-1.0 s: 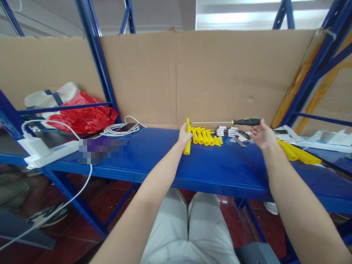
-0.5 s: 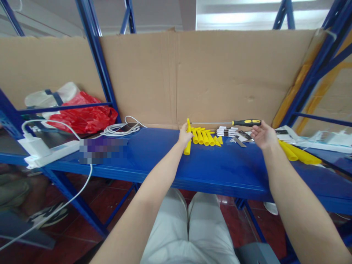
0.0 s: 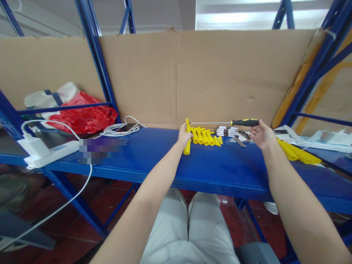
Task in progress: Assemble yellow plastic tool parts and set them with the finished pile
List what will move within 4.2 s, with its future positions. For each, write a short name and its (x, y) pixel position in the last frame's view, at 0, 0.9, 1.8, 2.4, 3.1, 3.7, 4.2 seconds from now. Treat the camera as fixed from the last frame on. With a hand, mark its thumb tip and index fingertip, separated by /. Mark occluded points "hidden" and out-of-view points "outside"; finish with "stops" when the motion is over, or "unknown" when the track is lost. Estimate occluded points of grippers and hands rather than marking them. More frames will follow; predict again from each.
black and yellow screwdriver: (233, 122) (233, 122) (234, 124) (234, 123) (236, 124) (232, 130) (224, 135)
right hand: (256, 118)/(258, 124) (257, 116)/(258, 124) (258, 118)/(259, 126) (256, 118)/(256, 125) (258, 117)/(261, 126) (255, 120)/(259, 126) (241, 127)/(242, 130)

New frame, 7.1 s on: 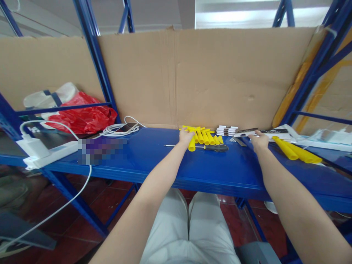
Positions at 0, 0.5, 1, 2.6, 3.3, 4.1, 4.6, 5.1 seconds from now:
yellow plastic scraper: (191, 140) (190, 139) (187, 137) (212, 144) (222, 146) (223, 149) (223, 147) (236, 142)
black and white card sleeve: hidden (261, 134) (226, 122) (205, 132) (209, 128) (205, 135) (207, 130) (229, 121)
left hand: (194, 134)/(189, 126) (191, 130)/(189, 128) (183, 127)/(182, 127) (199, 125)/(200, 125) (200, 119)/(206, 127) (199, 133)/(198, 130) (198, 128)/(196, 127) (197, 132)/(195, 128)

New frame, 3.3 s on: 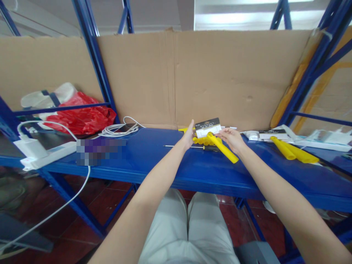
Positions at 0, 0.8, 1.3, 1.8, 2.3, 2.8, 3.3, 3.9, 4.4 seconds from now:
yellow plastic scraper: (221, 147) (222, 150) (221, 147) (234, 142) (244, 142) (287, 138) (287, 142) (288, 147) (288, 147)
black and white card sleeve: (208, 128) (203, 135) (205, 131) (228, 121) (241, 120) (282, 114) (281, 121) (280, 131) (280, 131)
left hand: (199, 119)/(205, 127) (198, 134)/(197, 130) (197, 129)/(195, 127) (196, 132)/(194, 128) (198, 136)/(201, 132) (201, 136)/(205, 133) (203, 137)/(207, 135) (192, 138)/(189, 133) (191, 140)/(189, 134)
right hand: (216, 131)/(221, 132) (208, 142)/(213, 136) (212, 141)/(205, 139) (227, 135)/(221, 128) (238, 133)/(234, 126) (275, 127)/(273, 121) unknown

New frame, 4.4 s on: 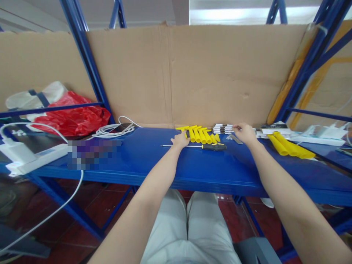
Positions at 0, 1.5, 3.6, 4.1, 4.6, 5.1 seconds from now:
yellow plastic scraper: (183, 132) (212, 130) (196, 139) stops
grey metal blade: (237, 139) (237, 139) (236, 138) (230, 134) (223, 130) (216, 126)
left hand: (189, 138)/(186, 132) (206, 139)/(211, 129) (203, 139)/(200, 138) stops
right hand: (234, 128)/(230, 128) (227, 119)/(226, 120) (232, 138)/(239, 140) unknown

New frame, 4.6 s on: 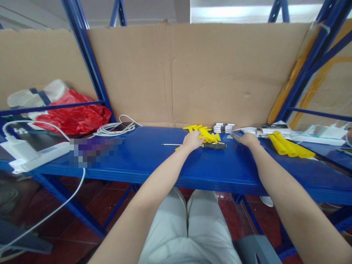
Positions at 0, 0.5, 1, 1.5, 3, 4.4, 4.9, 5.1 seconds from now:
grey metal blade: (224, 130) (217, 125) (207, 133) (208, 133) (209, 131) (209, 134) stops
left hand: (204, 138)/(201, 137) (203, 138)/(201, 136) (202, 137)/(200, 135) (202, 137)/(204, 128) (201, 139)/(208, 130) stops

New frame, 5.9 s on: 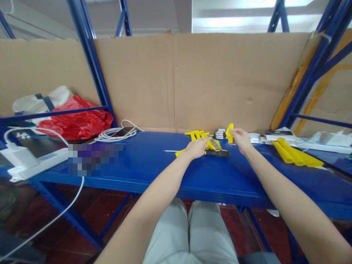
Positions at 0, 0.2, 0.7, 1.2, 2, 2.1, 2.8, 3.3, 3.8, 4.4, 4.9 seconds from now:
grey metal blade: (213, 143) (215, 143) hidden hidden hidden hidden (219, 142) (219, 144) (219, 144) (220, 147) (222, 150)
small yellow clamp plate: (229, 133) (225, 135) (214, 139) (213, 142) (214, 144) (214, 144) (214, 143) (215, 144) (215, 144) (216, 147) (217, 148)
small silver screw: hidden hidden hidden hidden hidden hidden (232, 143) (232, 143) (231, 145) (223, 139) (216, 140)
left hand: (206, 146)/(211, 138) (207, 146)/(212, 138) (208, 147)/(209, 134) (208, 147)/(210, 134) (207, 145)/(212, 139) (207, 145)/(212, 139) (208, 145)/(211, 141) (209, 147)/(212, 142) (209, 147)/(212, 143) (210, 149)/(213, 145) (211, 149)/(215, 147)
right hand: (225, 127)/(229, 132) (220, 132)/(223, 134) (211, 135)/(215, 139) (210, 137)/(214, 141) (209, 138)/(214, 142) (209, 138)/(214, 142) (232, 141)/(228, 139) (232, 145)/(226, 143) (230, 145)/(227, 147) (220, 139)/(221, 142) (215, 138)/(215, 141)

